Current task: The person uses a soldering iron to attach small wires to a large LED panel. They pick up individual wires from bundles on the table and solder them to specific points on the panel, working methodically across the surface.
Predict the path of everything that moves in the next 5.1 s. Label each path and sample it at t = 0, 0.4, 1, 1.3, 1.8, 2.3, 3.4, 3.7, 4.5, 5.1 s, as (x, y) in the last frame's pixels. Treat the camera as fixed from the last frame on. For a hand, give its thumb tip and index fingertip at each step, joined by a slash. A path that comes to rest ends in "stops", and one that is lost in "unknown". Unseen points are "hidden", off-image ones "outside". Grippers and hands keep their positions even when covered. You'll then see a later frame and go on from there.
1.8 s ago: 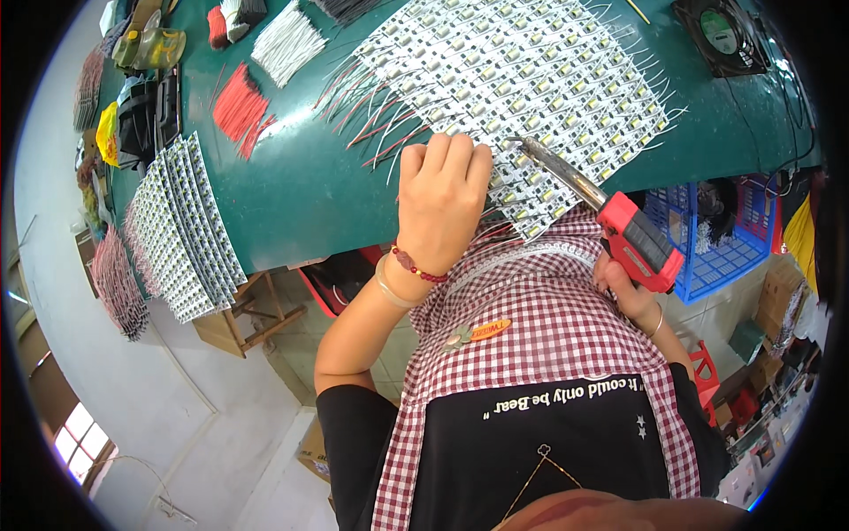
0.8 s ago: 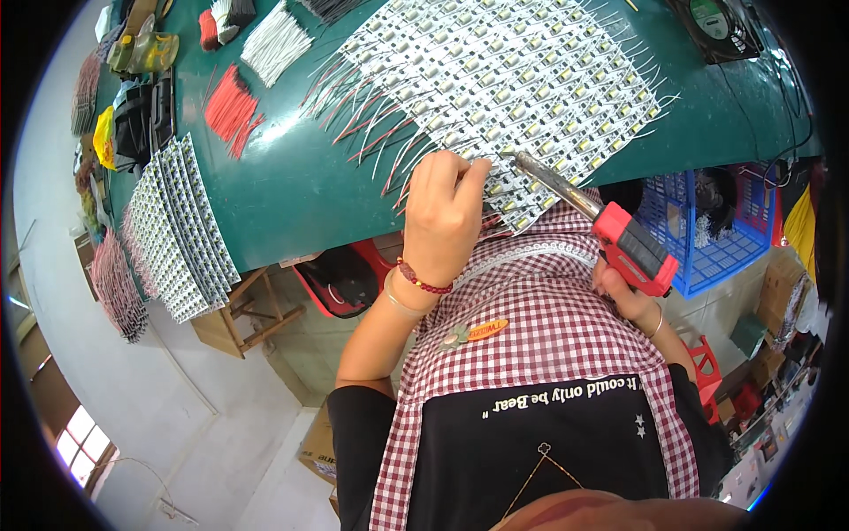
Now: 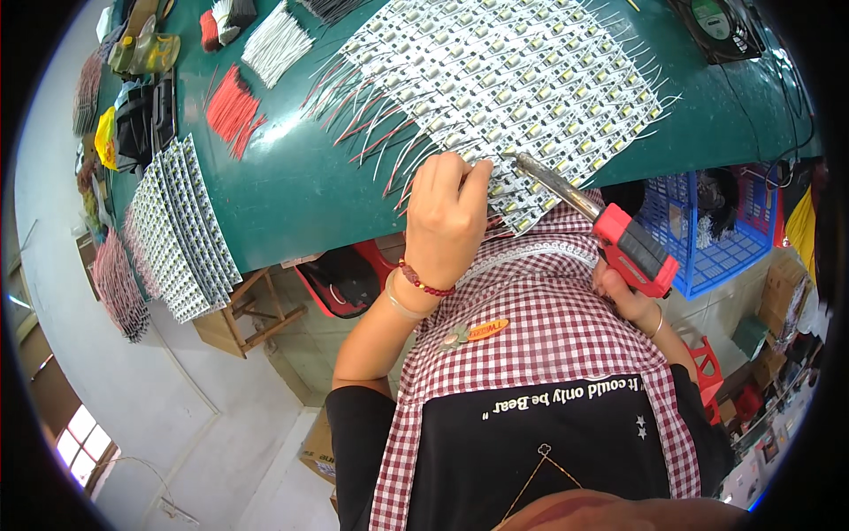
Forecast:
red soldering gun: (624, 243) (622, 245) (617, 246) (625, 246) (630, 245) (631, 254) (635, 261) (632, 271) (630, 272) (624, 269)
small bunch of white wires: (497, 162) (499, 165) (498, 164) (496, 163) (465, 171) (509, 176) (515, 189) stops
left hand: (476, 186)/(484, 164) (473, 179)/(488, 168) (473, 179)/(486, 166) (477, 190)/(484, 163) (435, 193)/(449, 173) (478, 198)/(499, 177) (484, 202)/(505, 186) stops
right hand: (598, 277)/(596, 271) (595, 277)/(595, 271) (592, 279)/(591, 269) (596, 280)/(593, 271) (599, 280)/(596, 278) (603, 286)/(599, 286) (604, 292)/(600, 290) (603, 301)/(604, 298) (600, 302)/(602, 297) (599, 299)/(598, 292)

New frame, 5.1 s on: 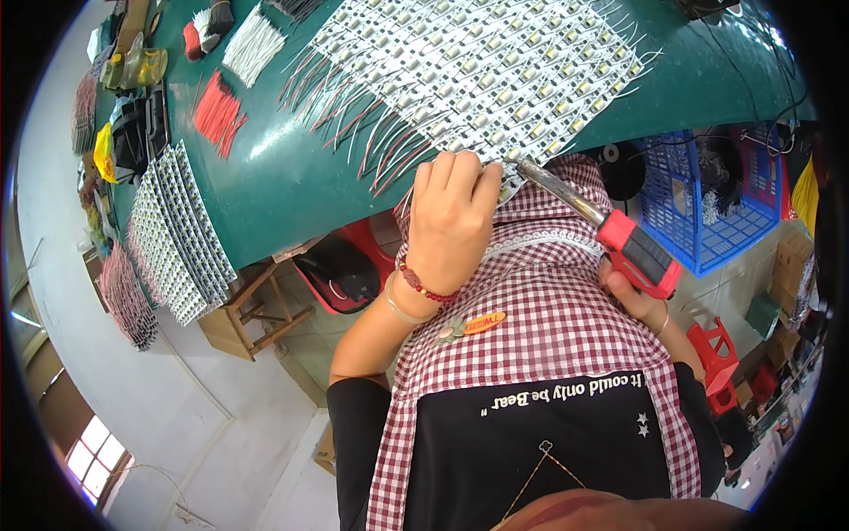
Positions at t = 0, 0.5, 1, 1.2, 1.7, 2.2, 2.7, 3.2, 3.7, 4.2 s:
red soldering gun: (629, 248) (643, 246) (635, 257) (634, 257) (637, 260) (628, 256) (630, 255) (674, 193) (710, 69) (692, 46)
small bunch of white wires: (505, 166) (507, 166) (515, 179) (515, 179) (513, 178) (512, 179) (510, 179) (452, 204) (278, 79) hidden
left hand: (477, 187)/(497, 167) (478, 185)/(497, 168) (487, 196)/(504, 182) (486, 194)/(503, 180) (484, 194)/(504, 180) (484, 194)/(502, 181) (484, 194)/(502, 181) (419, 221)/(429, 204) (266, 87)/(265, 86) (276, 55)/(271, 59)
right hand: (604, 281)/(604, 274) (611, 278)/(607, 274) (606, 288)/(608, 286) (606, 287)/(608, 285) (607, 289)/(607, 281) (604, 286)/(604, 277) (602, 286)/(604, 280) (659, 226)/(635, 187) (703, 95)/(660, 63) (692, 76)/(655, 55)

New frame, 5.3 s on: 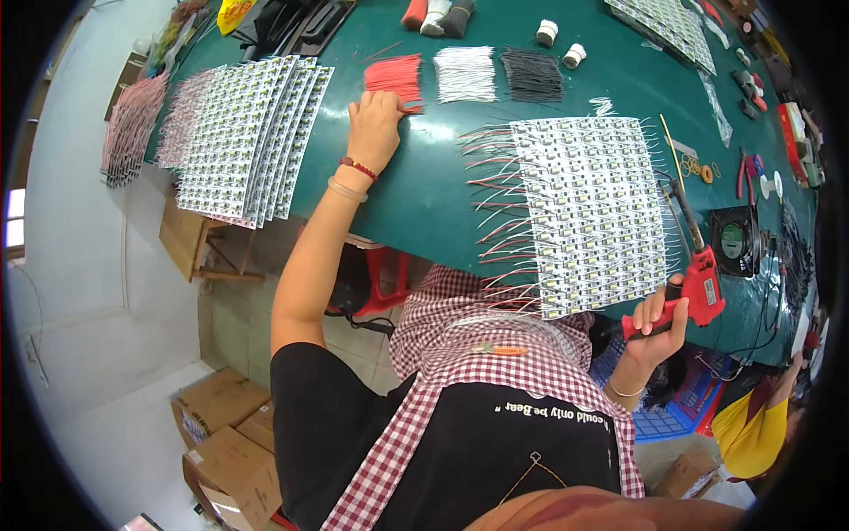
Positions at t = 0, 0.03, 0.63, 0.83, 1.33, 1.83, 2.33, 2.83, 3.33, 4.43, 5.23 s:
red soldering gun: (700, 283) (700, 283) (704, 274) (703, 273) (692, 263) (626, 229) (620, 252) (612, 251) (629, 249) (684, 239) (623, 207)
small bunch of red wires: (409, 108) (408, 108) (400, 140) (403, 142) (487, 176) (587, 270) (579, 271) (577, 272) (575, 267) (530, 151) (540, 151)
left hand: (398, 113)/(397, 106) (397, 112)/(397, 104) (395, 128)/(408, 121) (402, 131)/(414, 125) (484, 188)/(497, 185) (575, 271)/(579, 275) (565, 270)/(565, 270) (567, 273)/(566, 273) (568, 268)/(566, 267) (523, 152)/(531, 151) (523, 149)/(537, 145)
right hand: (688, 300)/(675, 277) (688, 299)/(676, 276) (690, 291)/(676, 268) (689, 291)/(675, 268) (676, 280)/(661, 250) (607, 255)/(598, 239) (581, 279)/(589, 265) (580, 278)/(589, 265) (594, 273)/(602, 256) (667, 256)/(652, 233) (604, 228)/(603, 230)

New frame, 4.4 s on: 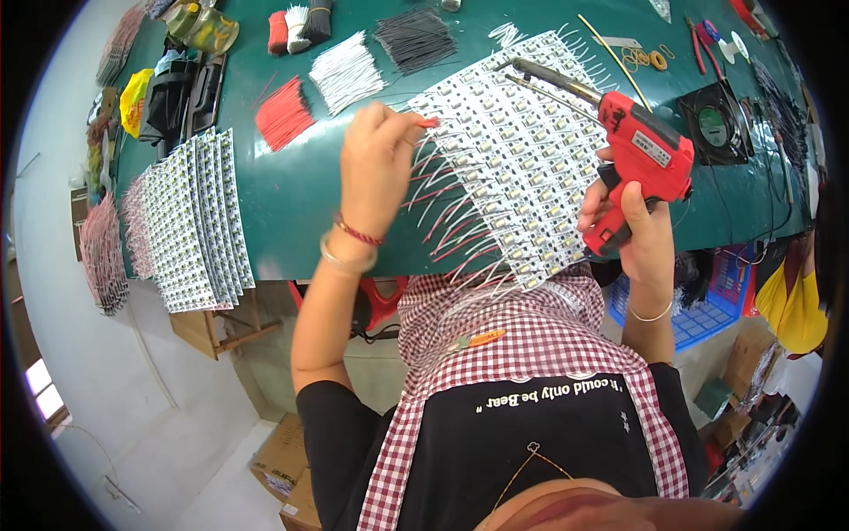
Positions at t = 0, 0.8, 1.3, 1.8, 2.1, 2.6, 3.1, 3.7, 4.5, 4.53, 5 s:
red soldering gun: (639, 149) (556, 136) (560, 136) (577, 137) (584, 144) (579, 160) (582, 164) (573, 165) (600, 167) (596, 167) (574, 169)
small bunch of red wires: (426, 123) (444, 113) (445, 115) (446, 115) (445, 112) (456, 128) stops
left hand: (419, 128)/(426, 123) (426, 119)/(438, 109) (423, 118)/(441, 106) (429, 119)/(439, 110) (423, 116)/(438, 104) (436, 134)/(449, 119) stops
right hand: (623, 179)/(599, 153) (540, 169)/(543, 169) (541, 171)/(545, 168) (559, 175)/(555, 169) (566, 181)/(560, 169) (562, 195)/(561, 194) (564, 199)/(561, 189) (552, 202)/(555, 194) (578, 203)/(573, 212) (576, 205)/(571, 214) (556, 204)/(553, 192)

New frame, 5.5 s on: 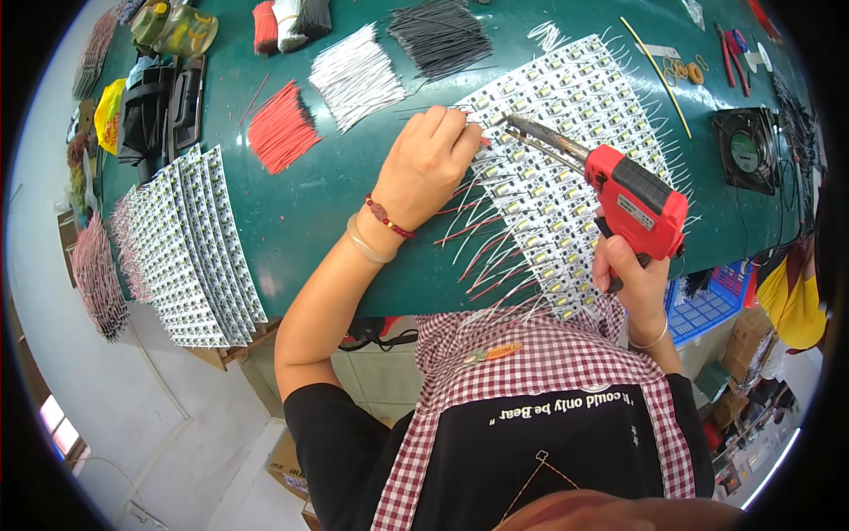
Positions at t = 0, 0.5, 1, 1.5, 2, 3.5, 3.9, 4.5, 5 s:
red soldering gun: (630, 198) (634, 205) (617, 215) (623, 218) (639, 238) (623, 247) (636, 248) (626, 245) (635, 251)
small bunch of red wires: (484, 142) (494, 151) (497, 157) (498, 157) (508, 171) stops
left hand: (463, 147)/(475, 131) (468, 159)/(483, 141) (478, 167)/(483, 148) (481, 165)/(484, 149) (483, 178)/(502, 162) stops
right hand: (606, 237)/(601, 237) (612, 244)/(606, 247) (601, 251)/(595, 245) (600, 259)/(599, 249) (620, 272)/(608, 248) (601, 279)/(595, 254) (613, 280)/(604, 247) (604, 277)/(596, 247) (613, 284)/(605, 247)

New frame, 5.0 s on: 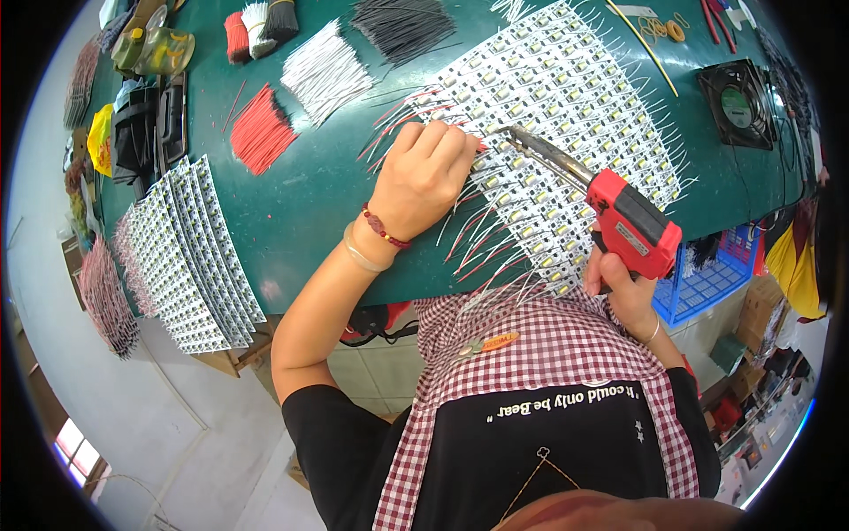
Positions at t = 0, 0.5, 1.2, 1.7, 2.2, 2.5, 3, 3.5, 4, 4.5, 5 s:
red soldering gun: (626, 220) (622, 228) (623, 234) (623, 234) (632, 238) (623, 242) (617, 247) (609, 243) (638, 249) (641, 253) (617, 260)
small bunch of red wires: (480, 147) (492, 164) (493, 163) (495, 162) (486, 161) (503, 174) (503, 173) (501, 171) (501, 170) (432, 155) (511, 188)
left hand: (461, 155)/(472, 140) (467, 174)/(487, 156) (470, 173)/(489, 155) (472, 171)/(489, 154) (461, 168)/(479, 155) (483, 182)/(497, 169) (483, 182)/(500, 170) (483, 179)/(496, 169) (483, 181)/(492, 168) (413, 166)/(425, 153) (487, 197)/(505, 183)
right hand: (604, 257)/(594, 219) (600, 262)/(592, 237) (601, 267)/(591, 241) (600, 267)/(592, 234) (612, 271)/(603, 235) (604, 275)/(594, 245) (597, 279)/(589, 253) (590, 275)/(583, 253) (614, 278)/(606, 238) (618, 281)/(608, 242) (598, 288)/(592, 274)

